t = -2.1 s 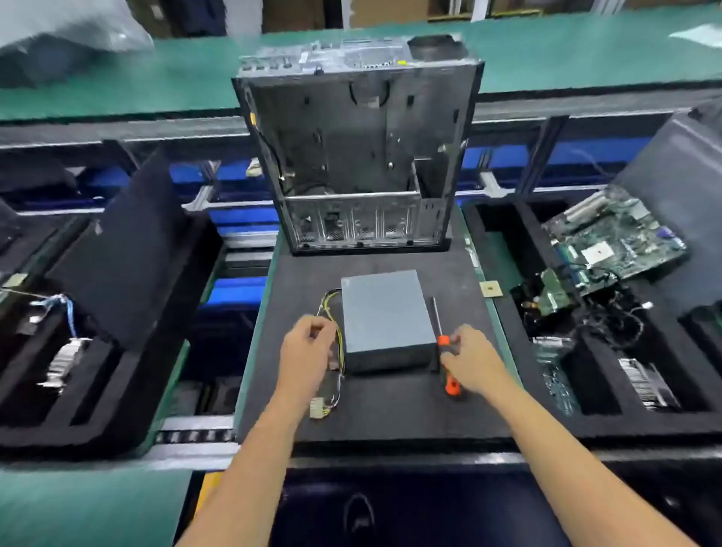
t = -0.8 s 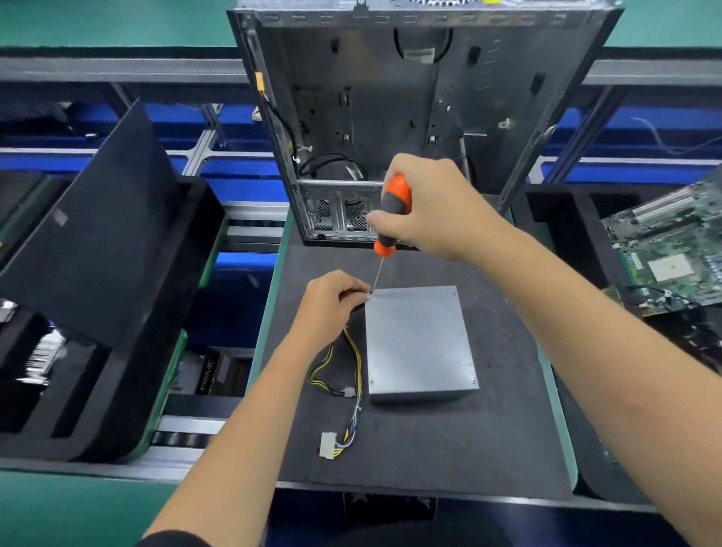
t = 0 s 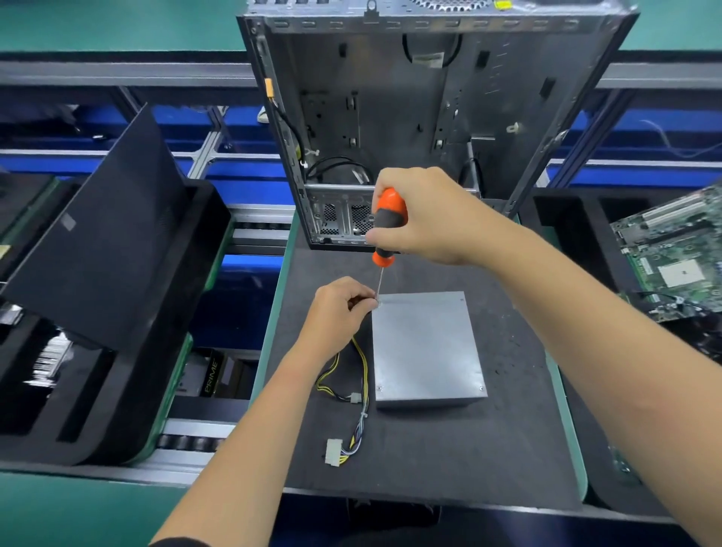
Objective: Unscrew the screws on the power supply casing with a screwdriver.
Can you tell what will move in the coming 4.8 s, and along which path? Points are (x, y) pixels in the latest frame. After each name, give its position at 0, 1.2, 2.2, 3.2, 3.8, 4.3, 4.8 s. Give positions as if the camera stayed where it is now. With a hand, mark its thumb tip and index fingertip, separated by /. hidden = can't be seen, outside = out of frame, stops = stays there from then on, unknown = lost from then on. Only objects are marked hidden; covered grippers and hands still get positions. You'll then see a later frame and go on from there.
orange and black screwdriver: (385, 253) (385, 251) (372, 264) (393, 250) (384, 258) (389, 254) (396, 247)
right hand: (369, 231)/(379, 214) (371, 213)/(393, 210) (358, 246)/(372, 234) (386, 226)/(393, 222) (378, 245)/(377, 238) (386, 234)/(392, 234) (394, 230)/(399, 228)

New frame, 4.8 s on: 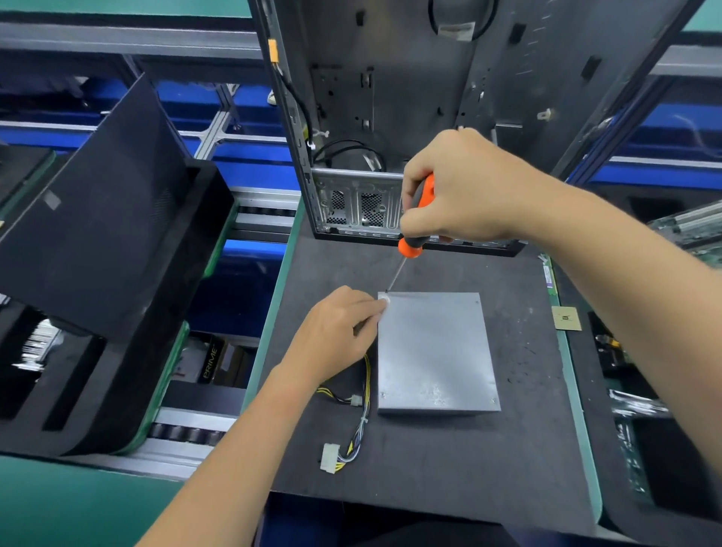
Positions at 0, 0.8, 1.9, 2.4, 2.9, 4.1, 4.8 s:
orange and black screwdriver: (412, 244) (410, 247) (387, 255) (381, 262) (386, 260) (392, 260) (403, 254)
right hand: (411, 224)/(416, 222) (409, 227)/(412, 228) (350, 198)/(389, 229) (391, 251)/(376, 249) (391, 248)/(369, 245) (361, 226)/(389, 223) (402, 239)/(397, 220)

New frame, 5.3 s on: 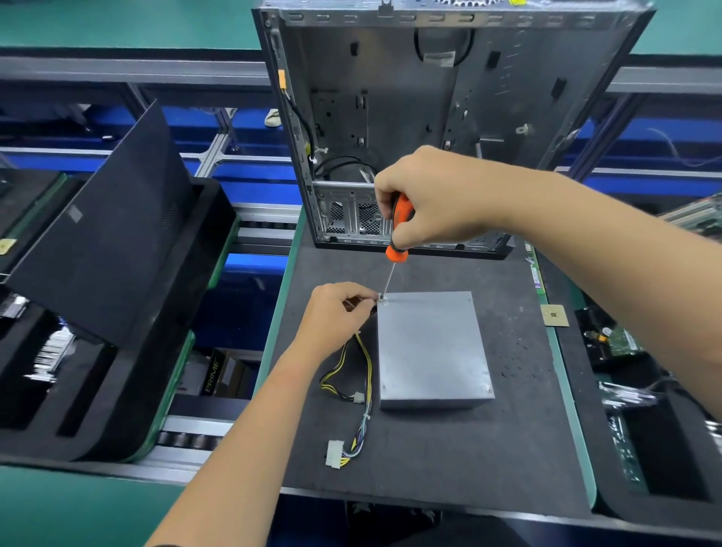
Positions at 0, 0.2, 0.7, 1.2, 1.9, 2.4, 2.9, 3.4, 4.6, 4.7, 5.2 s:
orange and black screwdriver: (397, 249) (396, 250) (395, 254) (392, 254) (387, 259) (379, 257) (382, 258) (381, 260) (384, 261) stops
right hand: (395, 235)/(393, 221) (392, 237)/(392, 221) (392, 240)/(393, 224) (378, 219)/(404, 214) (388, 249)/(379, 252) (347, 227)/(359, 212) (381, 244)/(381, 253) (377, 243)/(368, 231) (368, 228)/(366, 220) (378, 242)/(357, 236) (377, 243)/(371, 233)

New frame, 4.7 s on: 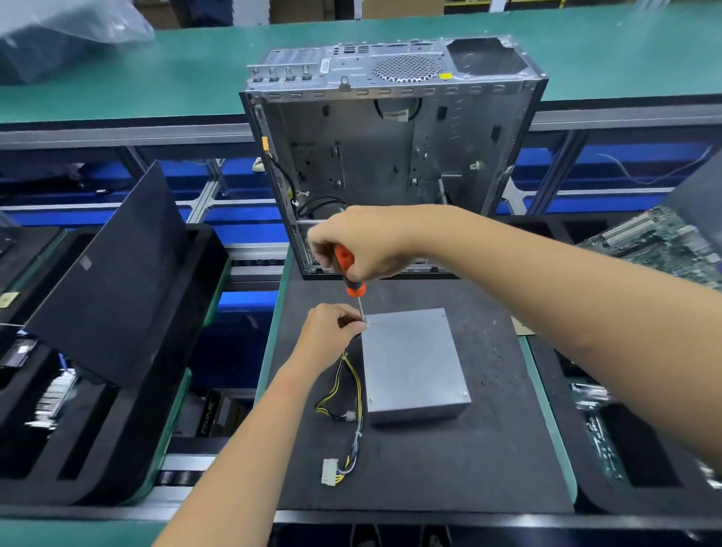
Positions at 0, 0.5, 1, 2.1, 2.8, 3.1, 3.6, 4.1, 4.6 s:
right hand: (351, 268)/(332, 264) (351, 269)/(344, 261) (344, 273)/(353, 262) (351, 259)/(345, 253) (338, 240)/(368, 244) (347, 264)/(356, 253) (337, 249)/(359, 248) (363, 264)/(359, 257) (365, 268)/(351, 262)

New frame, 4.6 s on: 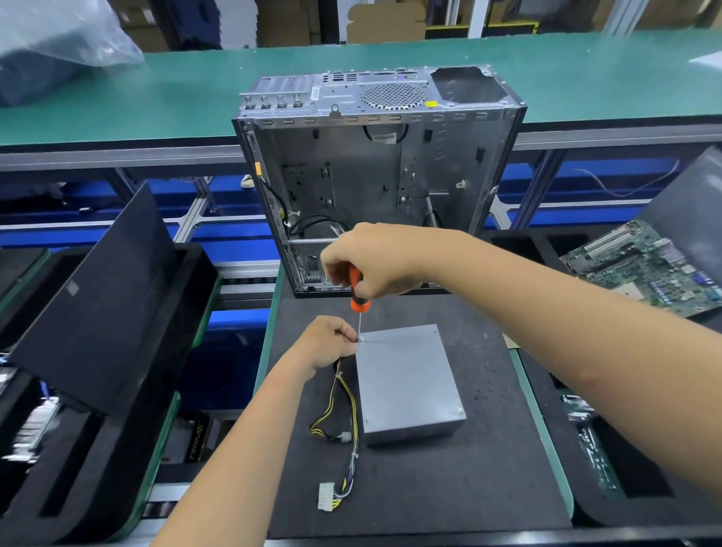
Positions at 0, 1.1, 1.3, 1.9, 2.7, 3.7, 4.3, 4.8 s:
orange and black screwdriver: (360, 301) (368, 298) (368, 298) (363, 303) (361, 302) (365, 303) (372, 290) (369, 302)
left hand: (356, 345)/(356, 341) (350, 339)/(359, 343) (344, 335)/(360, 342) (354, 339)/(361, 340) (351, 342)/(357, 343) (353, 338)/(353, 341) (336, 327)/(342, 329) (307, 335)/(307, 338)
right hand: (359, 289)/(345, 283) (366, 285)/(359, 275) (367, 290)/(361, 275) (343, 293)/(349, 274) (357, 291)/(346, 276) (360, 288)/(355, 278) (369, 290)/(378, 265) (368, 301)/(380, 291)

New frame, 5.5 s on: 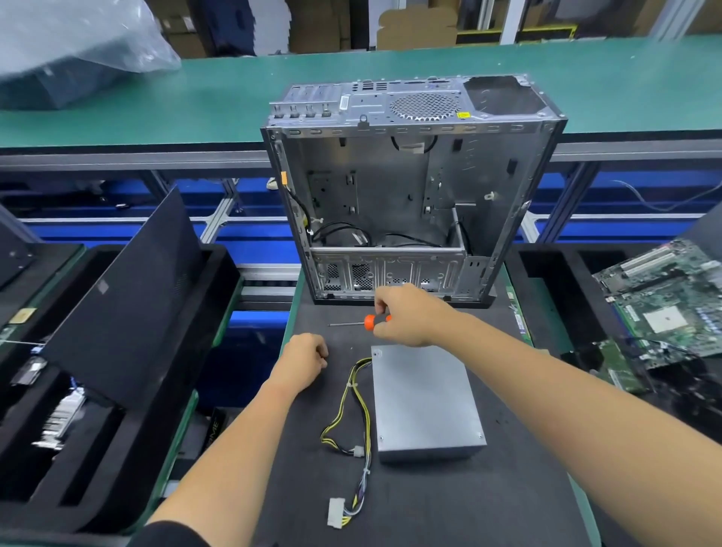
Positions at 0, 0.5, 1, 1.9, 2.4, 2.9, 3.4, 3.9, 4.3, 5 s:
orange and black screwdriver: (371, 323) (415, 284) (487, 307) (482, 315) (486, 309) (489, 300) (492, 306) (484, 304) stops
left hand: (312, 361)/(324, 359) (384, 312)/(394, 300) (448, 345)/(453, 347) (457, 345)/(459, 347) (449, 343)/(458, 344) (441, 341)/(450, 340) (455, 342)/(460, 341) (454, 340)/(463, 346) stops
right hand: (370, 321)/(383, 314) (416, 280)/(425, 275) (483, 291)/(500, 292) (479, 303)/(484, 300) (479, 292)/(495, 294) (481, 279)/(498, 282) (484, 284)/(502, 288) (475, 280)/(490, 281) (471, 277)/(487, 277) (470, 277)/(487, 288)

